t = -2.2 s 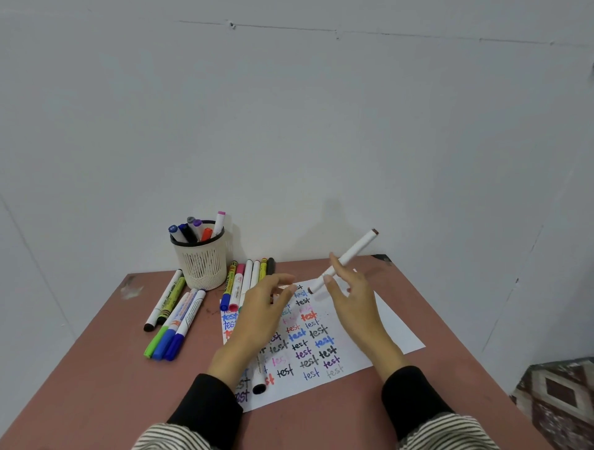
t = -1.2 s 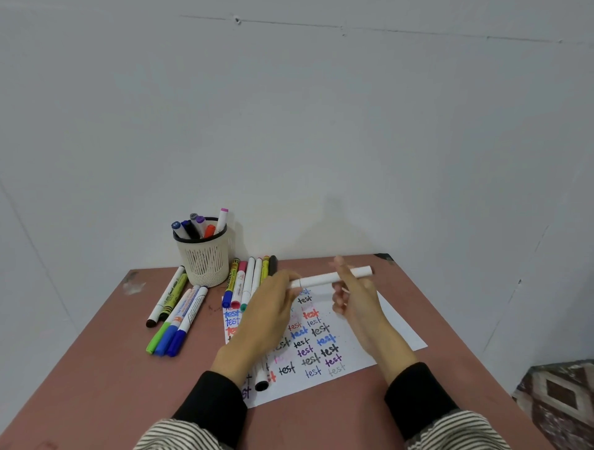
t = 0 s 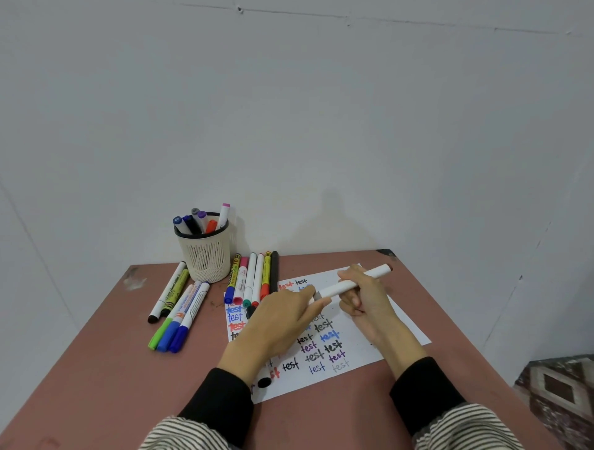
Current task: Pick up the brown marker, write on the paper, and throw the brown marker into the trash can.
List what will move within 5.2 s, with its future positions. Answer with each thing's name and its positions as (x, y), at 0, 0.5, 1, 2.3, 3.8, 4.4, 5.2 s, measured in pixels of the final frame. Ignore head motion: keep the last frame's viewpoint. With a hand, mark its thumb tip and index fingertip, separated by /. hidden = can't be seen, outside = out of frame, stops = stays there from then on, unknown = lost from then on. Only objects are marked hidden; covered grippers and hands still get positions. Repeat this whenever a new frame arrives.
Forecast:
white marker with brown end: (351, 283) (369, 269) (342, 271) (344, 271) (343, 263) (331, 273) (332, 264)
left hand: (328, 299)/(313, 311) (289, 274)/(286, 280) (285, 279)/(283, 286) (284, 280)/(281, 288) (278, 266)/(281, 248) (291, 276)/(296, 274) (292, 267)/(300, 264)
right hand: (336, 273)/(349, 282) (346, 256)/(339, 257) (321, 273)/(325, 280) (325, 272)/(330, 279) (333, 253)/(320, 258) (324, 260)/(328, 271) (324, 252)/(334, 265)

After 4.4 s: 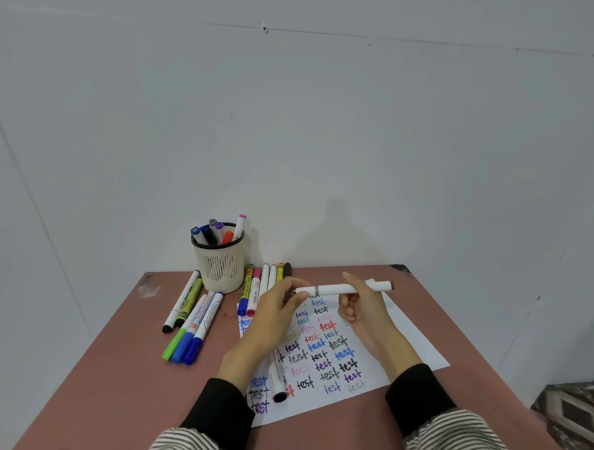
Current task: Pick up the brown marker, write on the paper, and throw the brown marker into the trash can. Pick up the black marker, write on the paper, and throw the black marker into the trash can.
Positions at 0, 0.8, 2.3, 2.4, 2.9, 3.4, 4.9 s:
white marker with brown end: (347, 289) (349, 280) outside outside hidden hidden hidden
white marker with black cap: (277, 379) (277, 379) (277, 379) (277, 379) (277, 379) hidden (337, 301)
left hand: (307, 291)/(312, 289) (309, 282)/(317, 279) (480, 358)/(451, 328) (480, 358)/(451, 328) (463, 342)/(448, 332) (307, 302)/(305, 299) (322, 310)/(312, 320)
right hand: (340, 276)/(344, 287) (341, 267)/(351, 281) outside outside (578, 442)/(564, 427) (382, 308)/(380, 296) (347, 276)/(353, 298)

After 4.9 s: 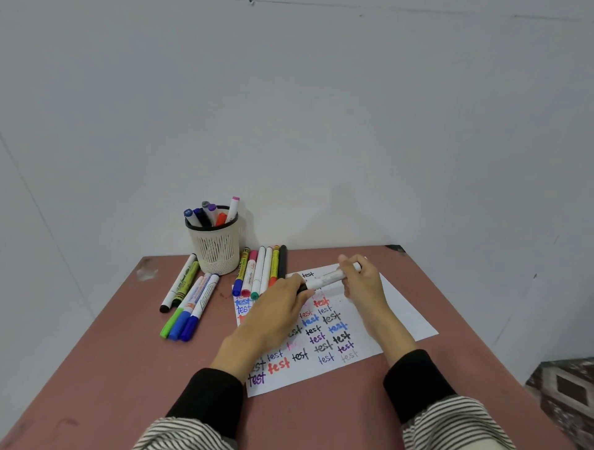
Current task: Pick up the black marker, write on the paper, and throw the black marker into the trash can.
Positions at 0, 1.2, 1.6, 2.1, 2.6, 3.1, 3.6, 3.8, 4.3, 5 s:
white marker with black cap: (329, 278) (359, 268) (340, 263) (346, 259) (349, 258) (352, 258) stops
left hand: (314, 288)/(305, 297) (305, 274)/(304, 284) (268, 256)/(274, 263) (271, 257)/(276, 265) (272, 258)/(276, 266) (271, 256)/(276, 265) (271, 257)/(276, 266) (271, 258)/(276, 267) (271, 258)/(276, 267) (278, 262)/(283, 244)
right hand: (339, 255)/(346, 275) (342, 265)/(341, 266) (325, 263)/(326, 264) (329, 264)/(335, 279) (333, 262)/(336, 276) (338, 260)/(337, 271) (341, 265)/(343, 276) (339, 260)/(339, 271) (340, 262)/(340, 276) (348, 247)/(339, 251)

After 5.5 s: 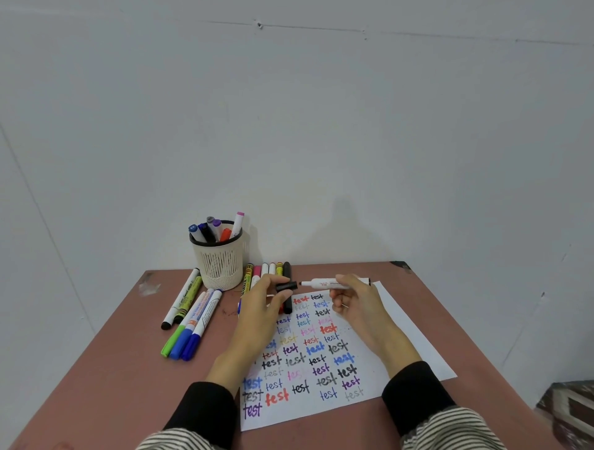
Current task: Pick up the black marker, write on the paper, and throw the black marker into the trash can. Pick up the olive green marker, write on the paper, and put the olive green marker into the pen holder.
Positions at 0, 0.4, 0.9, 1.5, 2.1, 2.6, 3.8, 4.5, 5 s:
white marker with black cap: (329, 283) (325, 284) (322, 285) (324, 282) (508, 292) (584, 449) hidden hidden hidden
white paper with test writing: (337, 354) (337, 354) (337, 354) (337, 354) (337, 354) (337, 354) (344, 322) (320, 348) (324, 345)
thick white marker with dark blue cap: (202, 324) (202, 324) (202, 324) (202, 324) (202, 324) (202, 324) (202, 324) (202, 324) (221, 314)
left hand: (287, 287)/(291, 282) (286, 287)/(291, 278) (293, 292)/(297, 283) (292, 280)/(296, 296) (417, 323)/(419, 314) (487, 352)/(452, 323) (366, 284)/(366, 277) (233, 296)/(229, 287) (227, 309)/(204, 313)
right hand: (333, 279)/(334, 283) (329, 281)/(331, 285) (326, 278)/(323, 285) (327, 271)/(323, 284) (506, 275)/(495, 289) (573, 421)/(586, 449) (426, 316)/(412, 304) (331, 310)/(346, 288) (334, 308)/(347, 287)

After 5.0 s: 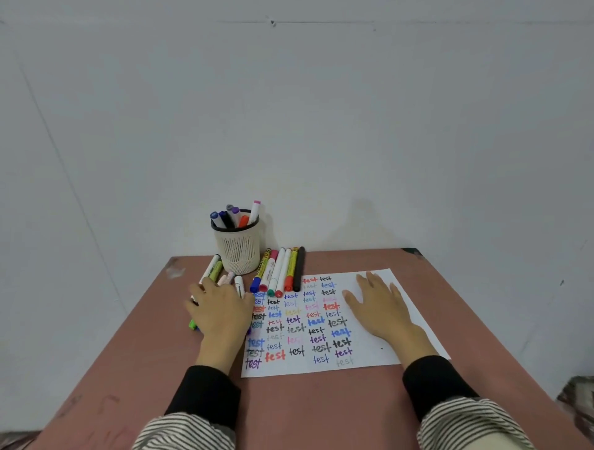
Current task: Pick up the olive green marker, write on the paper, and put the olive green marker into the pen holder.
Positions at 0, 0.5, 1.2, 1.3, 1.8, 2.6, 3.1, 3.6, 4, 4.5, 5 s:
olive green marker with black cap: (213, 276) (213, 276) (209, 272) (207, 271) (209, 277) (210, 225) (307, 256) (256, 235) (273, 249) (307, 293) (319, 292)
white paper with test writing: (336, 324) (344, 316) stops
thick white marker with dark blue cap: (241, 292) (267, 318) (259, 311) stops
slim pale marker with blue cap: (222, 304) (222, 304) (222, 304) (222, 304) (216, 308) (234, 256) (296, 292) (332, 264) (327, 267) stops
white marker with lime green cap: (206, 305) (206, 305) (212, 286) (210, 285) (215, 276) (225, 255) (293, 277) (254, 261) (263, 271) (284, 283) (306, 295)
slim white marker with black ends: (205, 276) (205, 276) hidden hidden hidden (221, 240) (298, 277) (258, 253) (265, 268) (291, 288) (309, 284)
left hand: (246, 289)/(225, 293) (266, 279)/(241, 280) (216, 287)/(200, 287) (212, 289)/(200, 290) (230, 294)/(206, 297) (227, 234)/(232, 248) (312, 278)/(312, 281) (272, 255)/(269, 264) (269, 266)/(261, 267) (293, 289)/(286, 283) (291, 289)/(288, 276)
right hand: (346, 289)/(359, 271) (353, 285)/(365, 268) (353, 283)/(356, 269) (353, 284)/(356, 269) (354, 285)/(355, 272) (354, 285)/(354, 272) (320, 275)/(319, 244) (360, 249)/(357, 256) (344, 279)/(341, 261) (316, 299)/(303, 273) (315, 289)/(320, 277)

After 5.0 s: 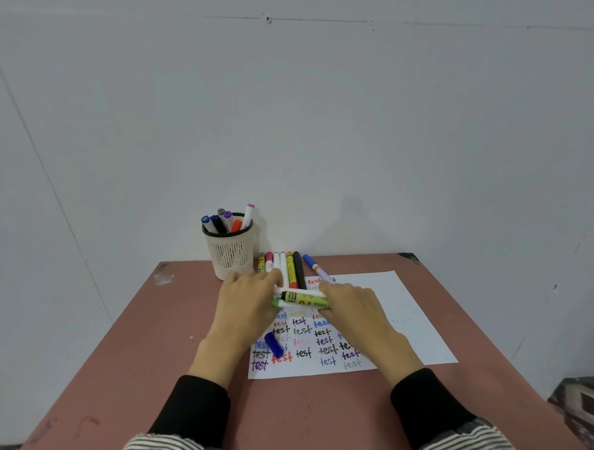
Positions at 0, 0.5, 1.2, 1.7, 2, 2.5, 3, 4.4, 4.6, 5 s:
olive green marker with black cap: (316, 301) (325, 289) (349, 262) (353, 266) (381, 261) (337, 285) (344, 292) (390, 276) (392, 269) (377, 260)
white paper with test writing: (343, 325) (343, 325) (343, 325) (343, 325) (343, 325) (343, 325) (343, 325) (356, 336) stops
white marker with lime green cap: (302, 304) (303, 290) (331, 273) stops
slim white marker with black ends: (304, 292) (306, 279) (334, 270) stops
left hand: (286, 298)/(282, 284) (281, 289)/(275, 276) (282, 289)/(277, 283) (280, 284)/(277, 288) (288, 279)/(285, 286) (314, 297)/(310, 284) (331, 304)/(308, 316) (338, 294)/(339, 289) (328, 298)/(333, 285) (325, 297)/(332, 284)
right hand: (311, 297)/(316, 284) (328, 290)/(330, 274) (340, 260)/(347, 274) (347, 266)/(348, 281) (373, 242)/(364, 263) (343, 263)/(363, 284) (343, 279)/(365, 283) (380, 276)/(383, 255) (376, 256)/(373, 263) (356, 259)/(355, 260)

